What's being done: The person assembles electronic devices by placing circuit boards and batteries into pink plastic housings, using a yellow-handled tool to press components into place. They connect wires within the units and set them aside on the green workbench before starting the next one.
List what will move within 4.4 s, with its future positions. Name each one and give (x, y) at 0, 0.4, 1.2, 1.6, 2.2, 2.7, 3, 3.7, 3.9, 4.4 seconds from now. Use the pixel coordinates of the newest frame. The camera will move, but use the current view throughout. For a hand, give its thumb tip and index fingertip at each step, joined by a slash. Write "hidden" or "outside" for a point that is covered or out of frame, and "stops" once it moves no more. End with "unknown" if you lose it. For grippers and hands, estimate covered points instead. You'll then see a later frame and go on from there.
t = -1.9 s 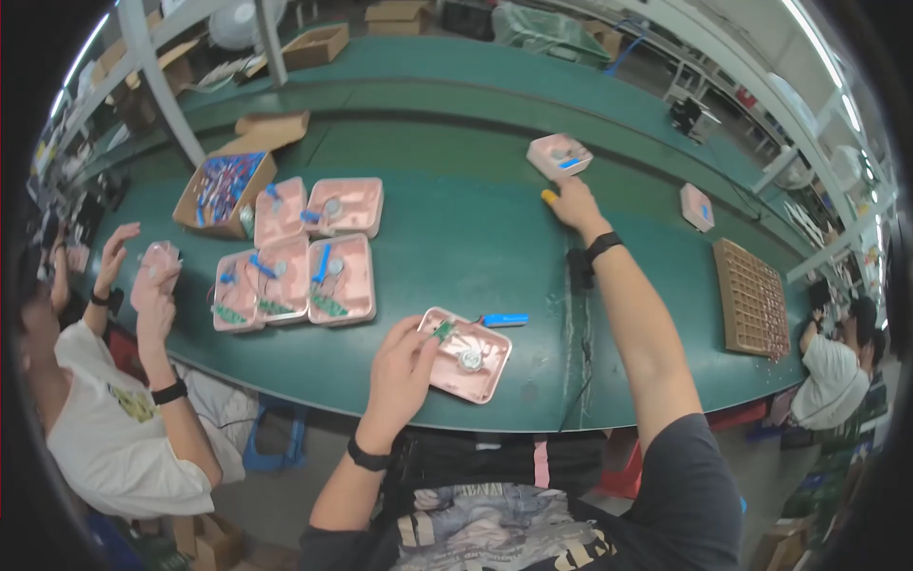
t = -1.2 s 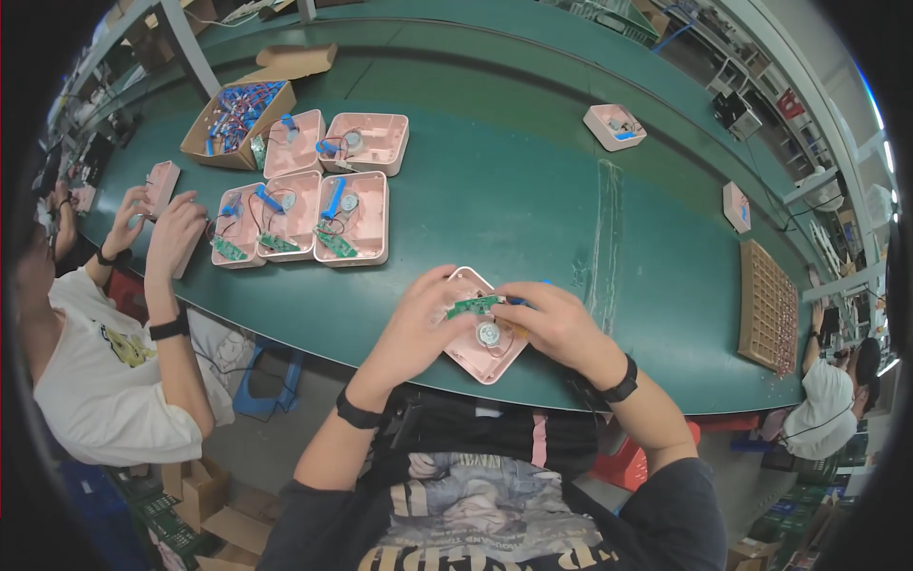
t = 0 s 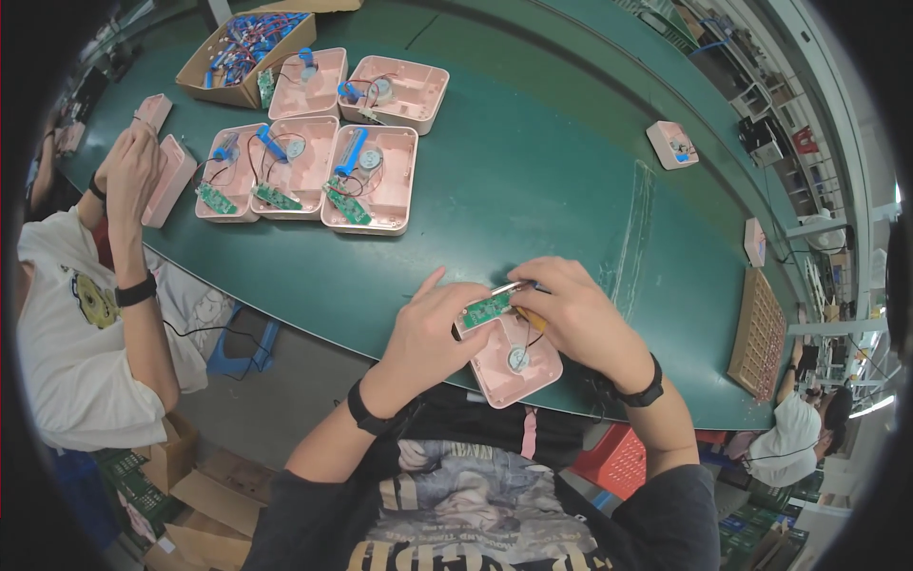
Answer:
pink plastic housing: (511, 355) (532, 355) (569, 341) (567, 336) (553, 340) (575, 357) (584, 378) (546, 369) (534, 366) (528, 355)
green circuit board: (485, 310) (489, 301) (487, 299) (485, 293) (477, 286) (479, 294) (483, 303) (485, 303) (485, 302) (494, 301)
blue battery: (542, 285) (544, 285) (548, 284) (546, 284) (530, 279) (530, 279) (516, 274) (526, 321) (528, 320) (539, 336)
left hand: (486, 324)/(486, 295) (484, 323)/(479, 312) (478, 318)/(475, 313) (474, 314)/(469, 311) (464, 306)/(460, 305) (466, 311)/(461, 308) (471, 320)/(464, 319) unknown
right hand: (523, 317)/(518, 300) (522, 317)/(515, 298) (549, 310)/(540, 279) (547, 321)/(537, 292) (531, 348)/(515, 333) (564, 300)/(557, 274) (513, 285)/(500, 255) (522, 333)/(522, 303) (526, 325)/(525, 303) (545, 391)/(542, 377)

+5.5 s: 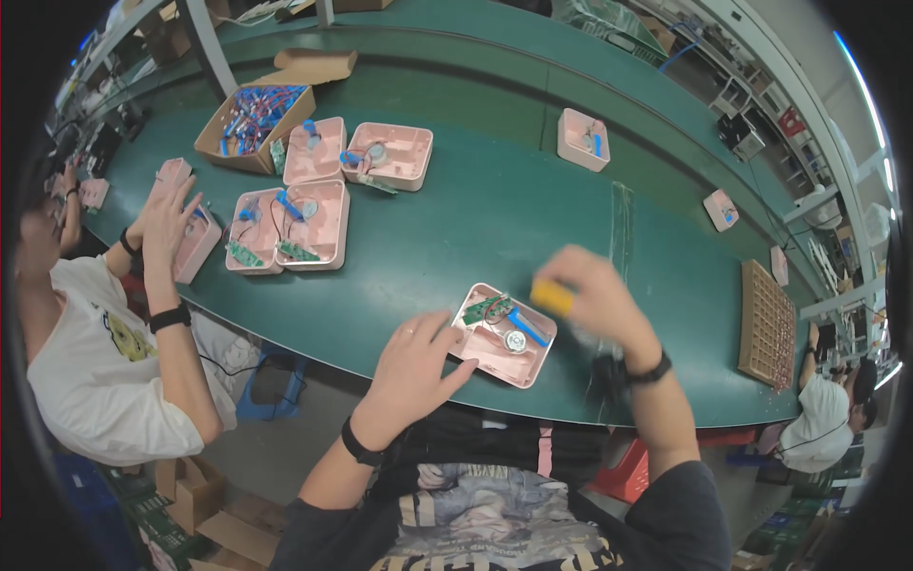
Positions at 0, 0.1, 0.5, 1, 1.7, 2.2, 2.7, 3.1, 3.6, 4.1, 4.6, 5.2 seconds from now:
pink plastic housing: (504, 335) (507, 335) (507, 339) (497, 346) (515, 360) (514, 363) (495, 361) (489, 353) (482, 332) (480, 325) (484, 319) (487, 332)
green circuit board: (484, 308) (490, 308) (502, 303) (496, 325) (514, 306) (491, 323) (470, 320) (470, 314) (460, 300) (454, 291) (457, 287) (468, 298)
blue battery: (528, 328) (527, 326) (572, 295) (576, 297) hidden hidden hidden (497, 270) stops
left hand: (464, 357)/(457, 334) (472, 332)/(466, 308) (488, 309)/(485, 302) (489, 314)/(488, 316) (477, 353)/(476, 317) (487, 341)/(482, 310) (471, 336)/(470, 309) (464, 337)/(457, 332) (451, 323)/(447, 321) (443, 313)/(438, 313) (446, 310)/(441, 309) (459, 316)/(453, 314)
right hand: (540, 297)/(538, 272) (530, 335)/(530, 311) (562, 313)/(555, 291) (521, 340)/(513, 322) (541, 322)/(543, 306) (525, 326)/(520, 312) (506, 325)/(499, 310) (523, 320)/(514, 299) (504, 335)/(498, 311) (513, 337)/(495, 325) (521, 335)/(515, 324) (502, 337)/(501, 316)

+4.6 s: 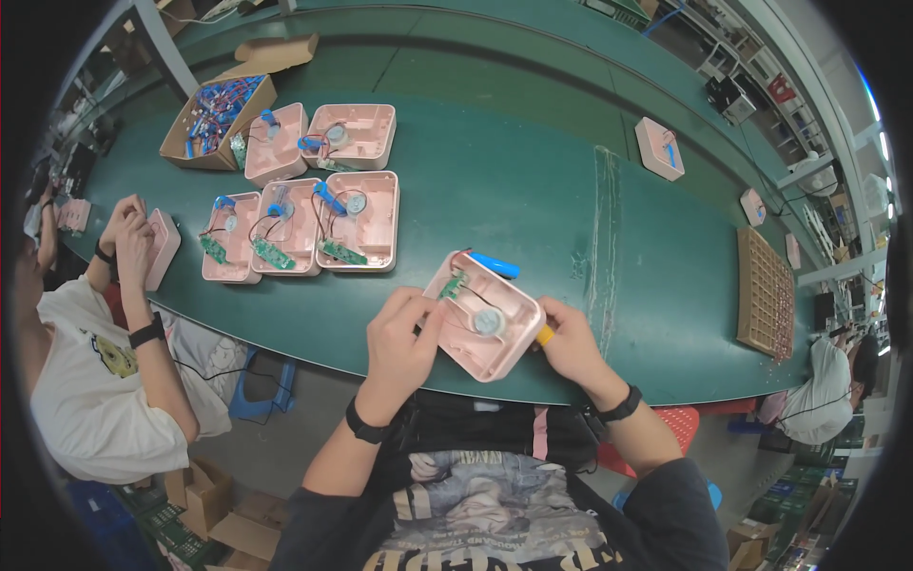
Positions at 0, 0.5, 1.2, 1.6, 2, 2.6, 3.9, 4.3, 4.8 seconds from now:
pink plastic housing: (482, 317) (493, 330) (488, 323) (485, 320) (484, 318) (481, 312) (524, 200) (545, 97) (568, 96)
pink plastic housing: (357, 220) (357, 220) (357, 220) (357, 220) (357, 220) (357, 220) (346, 207) (393, 265) (412, 286)
green circuit board: (452, 287) (465, 297) (467, 293) (468, 291) (470, 287) (473, 282) (524, 166) hidden hidden
green circuit board: (342, 253) (342, 253) (342, 253) (342, 253) (342, 253) (342, 253) (332, 237) (359, 263) (381, 256)
blue battery: (495, 266) (495, 266) (525, 271) (516, 302) (501, 301) (513, 309) (550, 204) (560, 99) (583, 100)
blue battery: (330, 198) (330, 198) (330, 198) (330, 198) (330, 198) (330, 198) (321, 185) (404, 225) (436, 280)
right hand: (521, 327)/(512, 316) (503, 334)/(500, 312) (524, 279)/(515, 253) (517, 319)/(509, 283) (511, 318)/(504, 287) (504, 281)/(501, 267) (557, 258)/(561, 244) (565, 135)/(571, 122) (460, 303)/(444, 274)

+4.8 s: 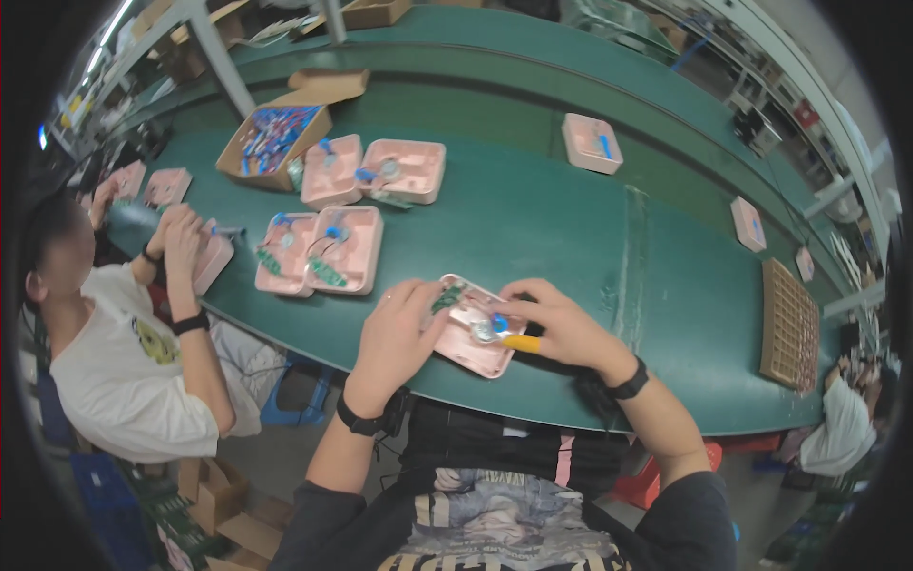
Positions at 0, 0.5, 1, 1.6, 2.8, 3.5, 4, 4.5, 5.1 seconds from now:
pink plastic housing: (476, 327) (485, 334) (480, 342) (489, 343) (484, 370) (455, 373) (428, 377) (424, 372) (418, 365)
green circuit board: (448, 298) (476, 299) (470, 311) (481, 295) (455, 335) (427, 331) (398, 335) (395, 335) (392, 331)
blue battery: (499, 323) (534, 280) (532, 284) (529, 289) hidden (461, 298) (457, 299) (454, 300) (397, 291)
left hand: (446, 316)/(439, 294) (458, 303)/(454, 286) (461, 298)/(460, 283) (457, 336)/(454, 304) (465, 356)/(462, 334) (433, 356)/(432, 347) (409, 359)/(405, 353) (405, 357)/(400, 352) (396, 352)/(391, 348)
right hand: (508, 342)/(495, 314) (532, 292)/(525, 273) (507, 323)/(500, 302) (516, 308)/(516, 294) (499, 342)/(491, 327) (473, 343)/(466, 328) (447, 348)/(438, 333) (475, 321)/(465, 300) (441, 369)/(438, 349)

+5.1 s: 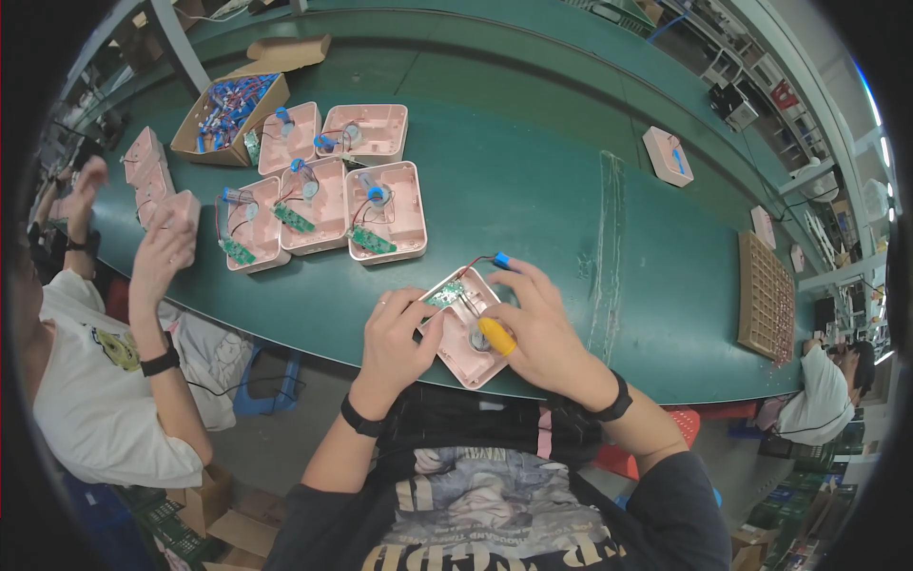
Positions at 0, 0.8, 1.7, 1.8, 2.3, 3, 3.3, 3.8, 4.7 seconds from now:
pink plastic housing: (471, 328) (463, 314) (448, 312) (455, 314) (457, 303) (454, 298) (444, 299) (485, 273) (566, 87)
pink plastic housing: (385, 213) (385, 213) (385, 213) (385, 213) (385, 213) (385, 213) (385, 213) (383, 194) (443, 272)
green circuit board: (445, 295) (433, 279) (436, 278) (440, 280) (440, 276) (444, 274) (443, 275) (475, 240) hidden
green circuit board: (372, 241) (372, 241) (372, 241) (372, 241) (372, 241) (372, 241) (372, 241) (370, 220) (413, 254)
blue battery: (504, 261) (504, 261) (504, 261) (504, 261) (490, 236) (472, 284) (475, 292) (512, 271) (580, 90)
blue battery: (374, 193) (374, 193) (374, 193) (374, 193) (374, 193) (374, 193) (374, 193) (373, 176) (459, 265)
left hand: (436, 316)/(431, 312) (421, 300)/(418, 296) (424, 296)/(422, 294) (427, 298)/(425, 295) (428, 295)/(423, 291) (434, 295)/(427, 291) (436, 295)/(429, 291) (404, 261)/(385, 231) (425, 305)/(419, 266)
right hand: (489, 331)/(483, 310) (481, 329)/(469, 314) (477, 313)/(465, 290) (487, 273)/(477, 249) (489, 256)/(477, 227) (484, 302)/(473, 266) (504, 330)/(494, 292) (520, 323)/(522, 308) (504, 245)/(495, 224)

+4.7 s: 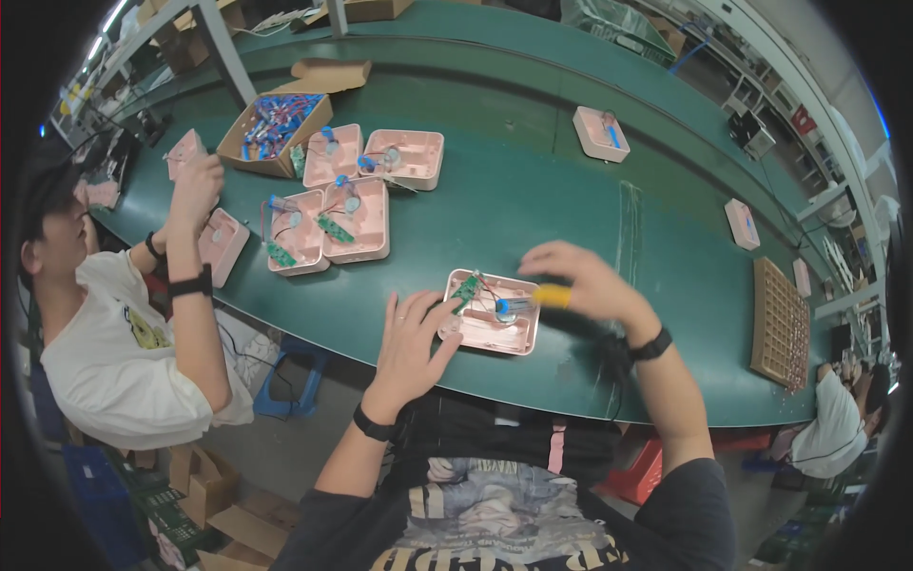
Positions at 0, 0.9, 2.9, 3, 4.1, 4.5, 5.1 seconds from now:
pink plastic housing: (489, 311) (491, 329) (491, 345) (492, 345) (506, 338) (495, 335) (497, 308)
green circuit board: (464, 293) (499, 298) (471, 303) (472, 304) (486, 301) (488, 297) (473, 278)
blue battery: (506, 305) (571, 297) hidden hidden (539, 294) (531, 292) (519, 288)
left hand: (459, 341)/(454, 302) (489, 298)/(488, 287) (472, 339)/(474, 329) (471, 338)/(472, 329) (473, 329)/(471, 322) (467, 325)/(467, 319) (452, 310)/(452, 306)
right hand: (539, 287)/(530, 266) (553, 316)/(548, 301) (508, 326)/(502, 314) (508, 326)/(502, 313) (542, 307)/(535, 288) (504, 345)/(498, 316) (544, 337)/(528, 317)

